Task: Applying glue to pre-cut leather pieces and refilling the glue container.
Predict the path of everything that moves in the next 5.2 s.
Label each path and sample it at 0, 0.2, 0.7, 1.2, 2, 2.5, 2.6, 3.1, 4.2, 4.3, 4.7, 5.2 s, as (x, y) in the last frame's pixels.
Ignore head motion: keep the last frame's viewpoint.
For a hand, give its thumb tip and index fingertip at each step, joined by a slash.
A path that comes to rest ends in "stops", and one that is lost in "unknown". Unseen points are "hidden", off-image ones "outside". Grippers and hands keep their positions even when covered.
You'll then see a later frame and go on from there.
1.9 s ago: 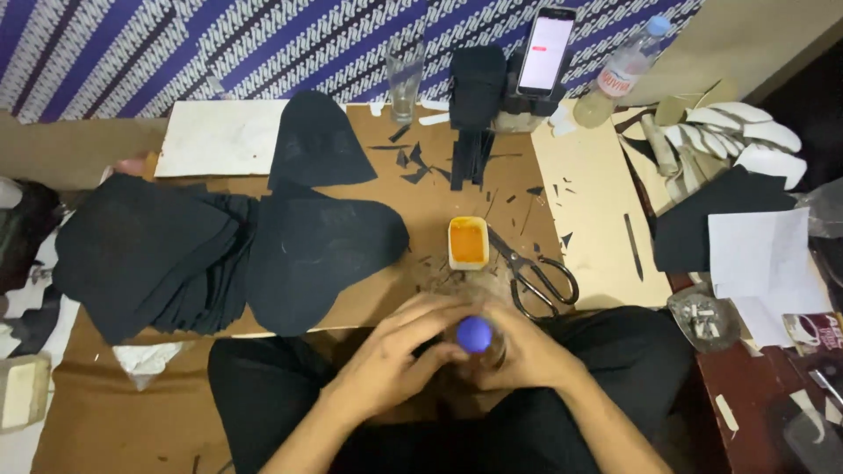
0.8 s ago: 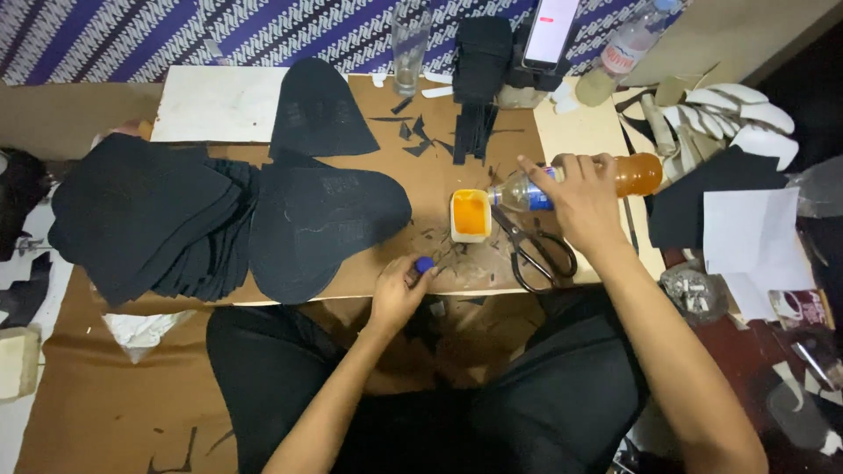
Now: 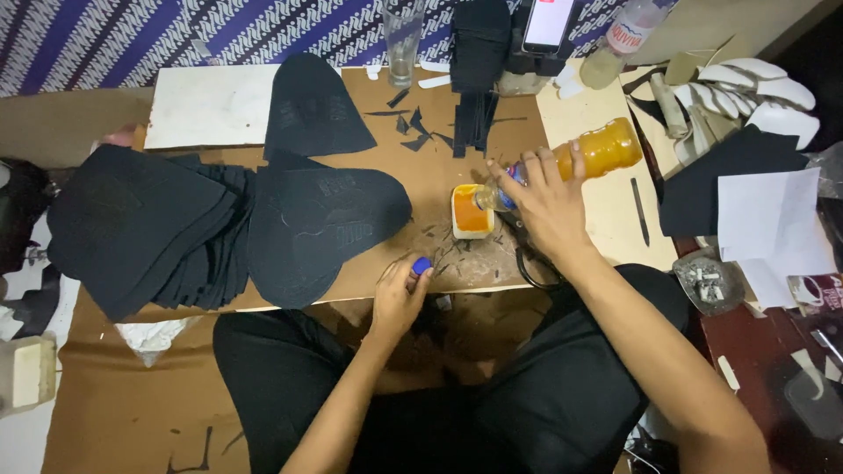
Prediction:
plastic glue bottle with blue label: (564, 165) (557, 163) (561, 160) (566, 178) (537, 200) (552, 219) (550, 212) (535, 224) (521, 210) (519, 210) (529, 194) (535, 187)
blue bottle cap: (421, 266) (422, 266) (422, 266) (415, 257) (406, 250) (411, 248) (419, 250) (420, 249) (494, 191) (492, 193) (526, 171) (533, 164)
left hand: (430, 270)/(422, 255) (432, 272)/(423, 255) (432, 272)/(424, 258) (417, 262)/(411, 252) (406, 258)/(404, 244) (412, 258)/(408, 243) (420, 260)/(416, 245) (420, 257)/(416, 243) (490, 200)/(482, 176) (488, 205)/(480, 177) (489, 173)/(478, 153) (535, 179)/(527, 154)
right hand: (516, 181)/(501, 173) (508, 182)/(495, 174) (511, 177)/(499, 169) (528, 205)/(520, 168) (512, 233)/(520, 159) (531, 247)/(513, 202) (520, 236)/(515, 185) (517, 251)/(504, 210) (497, 241)/(502, 168) (502, 242)/(503, 174) (519, 222)/(525, 151) (514, 219)/(530, 148)

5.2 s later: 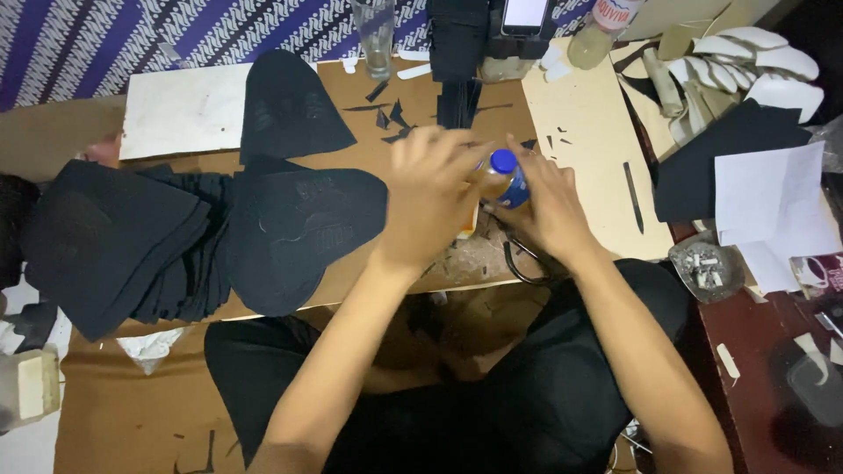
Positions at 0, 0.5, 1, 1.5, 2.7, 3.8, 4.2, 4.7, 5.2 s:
plastic glue bottle with blue label: (507, 184) (507, 191) (498, 195) (504, 197) (618, 100) (594, 102) stops
blue bottle cap: (502, 161) (476, 148) (463, 170) (469, 180) (664, 51) (639, 53) stops
left hand: (503, 177)/(493, 151) (489, 164)/(477, 134) (470, 184)/(463, 152) (475, 197)/(472, 170) (430, 249)/(425, 229) (294, 265)/(254, 258) (315, 264)/(254, 251) (336, 265)/(309, 276) (316, 234)/(324, 241)
right hand: (493, 216)/(504, 140) (492, 223)/(499, 151) (482, 226)/(490, 149) (496, 227)/(498, 159) (584, 107)/(664, 86) (463, 231)/(457, 218) (471, 244)/(468, 231) stops

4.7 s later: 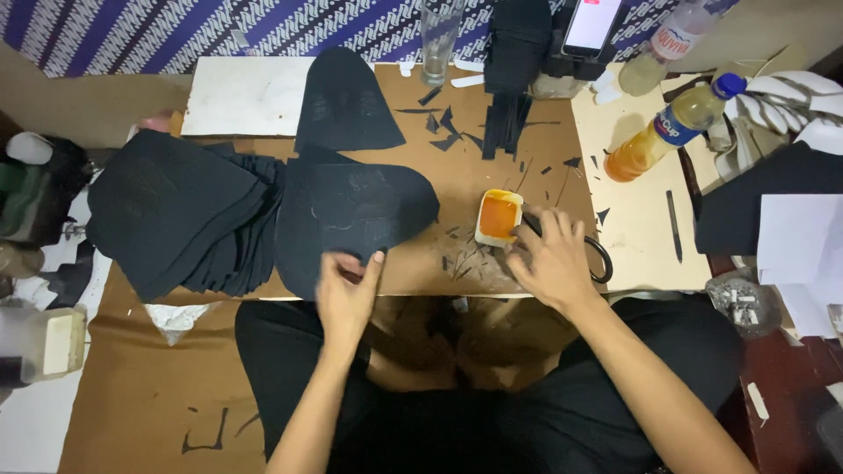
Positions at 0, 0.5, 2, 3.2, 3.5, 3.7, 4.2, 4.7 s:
black shoe upper piece with U-shaped patch: (350, 215) (351, 205) (428, 206) (438, 212) (438, 208) (437, 207) (438, 206) (432, 214)
left hand: (384, 256)/(355, 264) (368, 225)/(370, 233) (421, 270)/(430, 232) (432, 282)/(446, 244) (427, 284)/(434, 237) (430, 285)/(440, 241) (428, 282)/(438, 234) (424, 283)/(445, 246)
right hand: (513, 255)/(514, 238) (513, 253)/(517, 237) (474, 271)/(462, 249) (491, 288)/(481, 267) (488, 288)/(476, 262) (489, 291)/(475, 260) (484, 298)/(473, 265) (484, 316)/(478, 266)

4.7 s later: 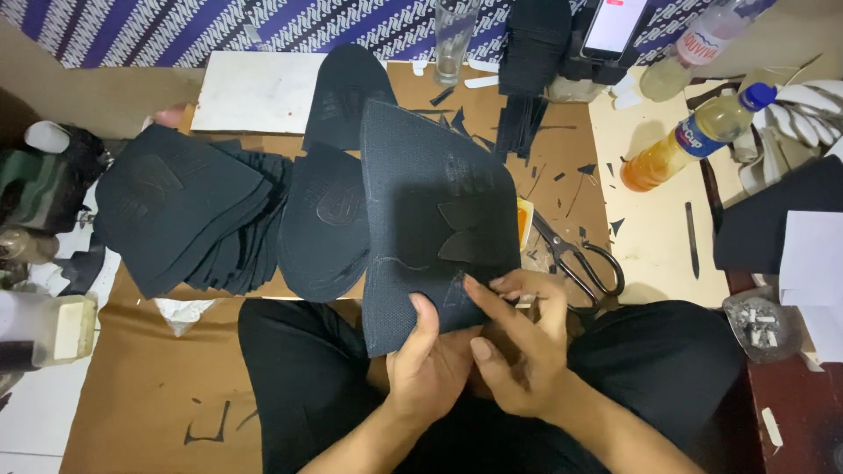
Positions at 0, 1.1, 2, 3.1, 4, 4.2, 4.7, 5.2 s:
black shoe upper piece with U-shaped patch: (433, 225) (435, 221) (434, 224) (438, 229) (424, 223) (422, 224) stops
left hand: (421, 298)/(446, 259) (419, 299)/(519, 334) (412, 301)/(451, 256) (417, 309)/(504, 322) (399, 299)/(436, 261) (405, 299)/(428, 259) (398, 298)/(444, 261) (397, 294)/(451, 269)
right hand: (482, 339)/(478, 285) (470, 363)/(453, 305) (482, 351)/(465, 286) (471, 373)/(446, 321) (483, 351)/(473, 284) (482, 361)/(466, 283) (498, 358)/(482, 278) (469, 357)/(461, 277)

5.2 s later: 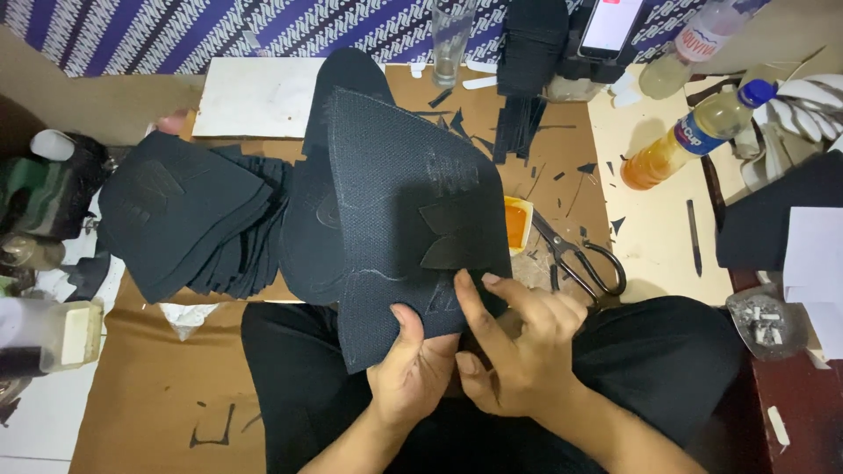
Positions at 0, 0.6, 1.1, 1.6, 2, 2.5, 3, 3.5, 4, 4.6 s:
black shoe upper piece with U-shaped patch: (415, 228) (410, 230) (410, 230) (410, 231) (414, 234) (418, 230) (344, 206) (355, 214) (392, 216) (414, 213)
left hand: (396, 296)/(449, 270) (390, 297)/(453, 275) (396, 307)/(442, 274) (394, 306)/(428, 270) (402, 314)/(418, 271) (396, 299)/(399, 251) (289, 260)/(310, 219) (296, 264)/(322, 222) (342, 261)/(366, 225) (379, 268)/(397, 229)
right hand: (466, 359)/(458, 278) (475, 360)/(465, 289) (469, 358)/(456, 296) (459, 364)/(455, 309) (460, 349)/(457, 290) (534, 391)/(519, 316) (529, 239)/(523, 226) (517, 243)/(512, 233) (522, 274)/(525, 260) (575, 243)/(592, 194)

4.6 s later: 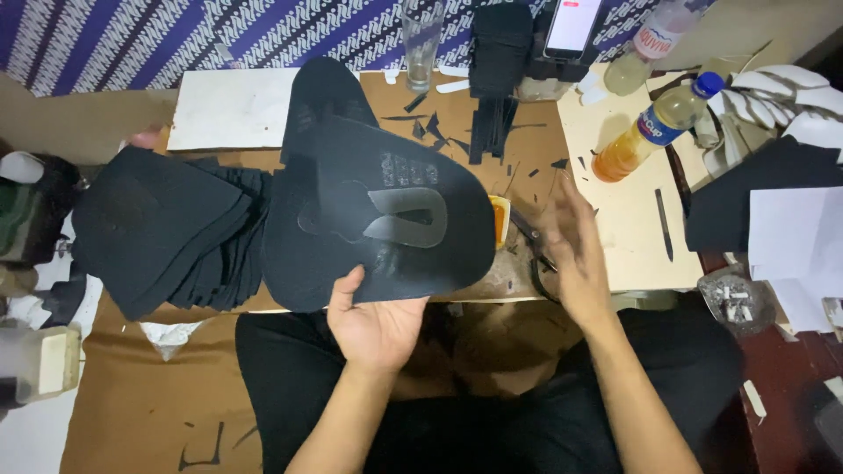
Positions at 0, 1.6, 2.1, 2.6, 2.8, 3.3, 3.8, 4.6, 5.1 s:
black shoe upper piece with U-shaped patch: (390, 213) (390, 233) (385, 234) (384, 237) (383, 238) (377, 240) (389, 242) stops
left hand: (358, 270)/(374, 230) (402, 299)/(433, 269) (448, 293)/(485, 277) (453, 297)/(484, 277) (451, 297)/(474, 275) (420, 292)/(459, 273) (420, 308)/(459, 283) (416, 306)/(449, 277) (420, 300)/(466, 282)
right hand: (544, 233)/(558, 186) (468, 297)/(460, 250) (480, 314)/(474, 255) (466, 313)/(457, 252) (461, 320)/(455, 256) (471, 326)/(459, 269) (480, 298)/(461, 266) (470, 312)/(454, 275) (493, 325)/(474, 271)

